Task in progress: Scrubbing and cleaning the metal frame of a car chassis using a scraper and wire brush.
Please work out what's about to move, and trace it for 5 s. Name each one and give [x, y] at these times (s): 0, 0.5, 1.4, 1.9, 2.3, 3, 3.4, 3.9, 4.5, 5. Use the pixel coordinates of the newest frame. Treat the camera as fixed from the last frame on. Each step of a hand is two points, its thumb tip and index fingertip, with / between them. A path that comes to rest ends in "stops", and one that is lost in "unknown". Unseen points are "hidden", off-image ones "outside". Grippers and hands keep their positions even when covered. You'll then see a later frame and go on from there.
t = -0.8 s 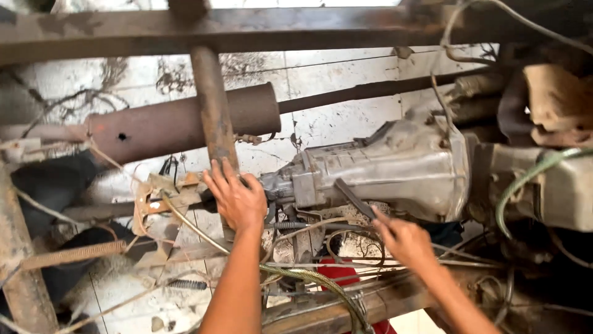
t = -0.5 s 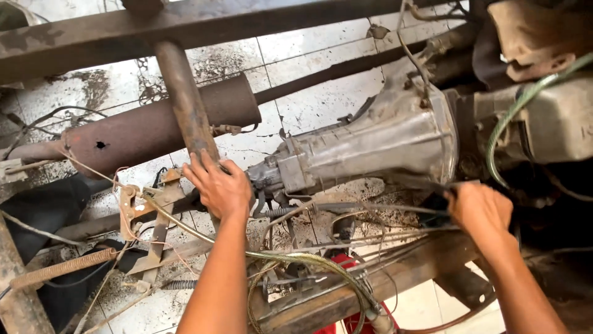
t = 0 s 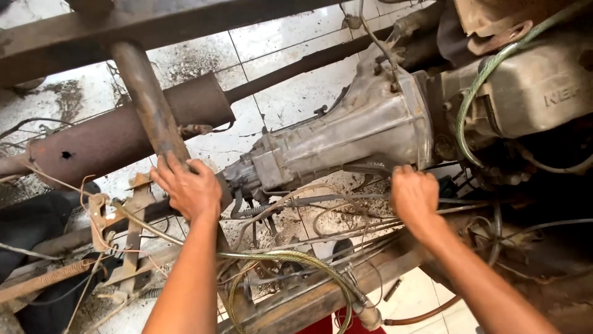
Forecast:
black-handled wire brush: [378, 170] [346, 166] [327, 180] [300, 176] [308, 181] [384, 153] [410, 171] [424, 313] outside outside
left hand: [192, 159]/[168, 150] [189, 161]/[164, 153] [183, 163]/[157, 157] [180, 162]/[153, 153] [181, 162]/[155, 155] [183, 165]/[158, 156] [184, 166]/[159, 156] [172, 160]/[152, 154] [366, 318]/[360, 289] outside/[435, 333]
right hand: [407, 183]/[411, 181] [353, 169]/[363, 170] [328, 182]/[333, 180] [317, 181]/[328, 173] [323, 185]/[331, 177] [376, 176]/[375, 182] [406, 190]/[397, 199] outside/[431, 316] outside outside

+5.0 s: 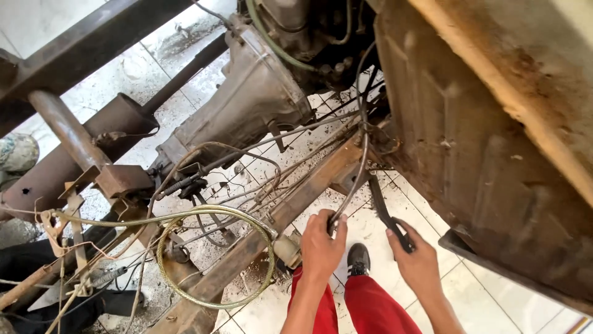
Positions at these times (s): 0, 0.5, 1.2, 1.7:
black-handled wire brush: [387, 215] [386, 245] [326, 178] [173, 327]
left hand: [343, 217]/[334, 217] [312, 201]/[307, 193] [247, 231]/[229, 217] [162, 316]/[179, 306]
right hand: [392, 233]/[399, 220] [401, 257]/[402, 245] [333, 182]/[329, 187] [195, 316]/[195, 294]

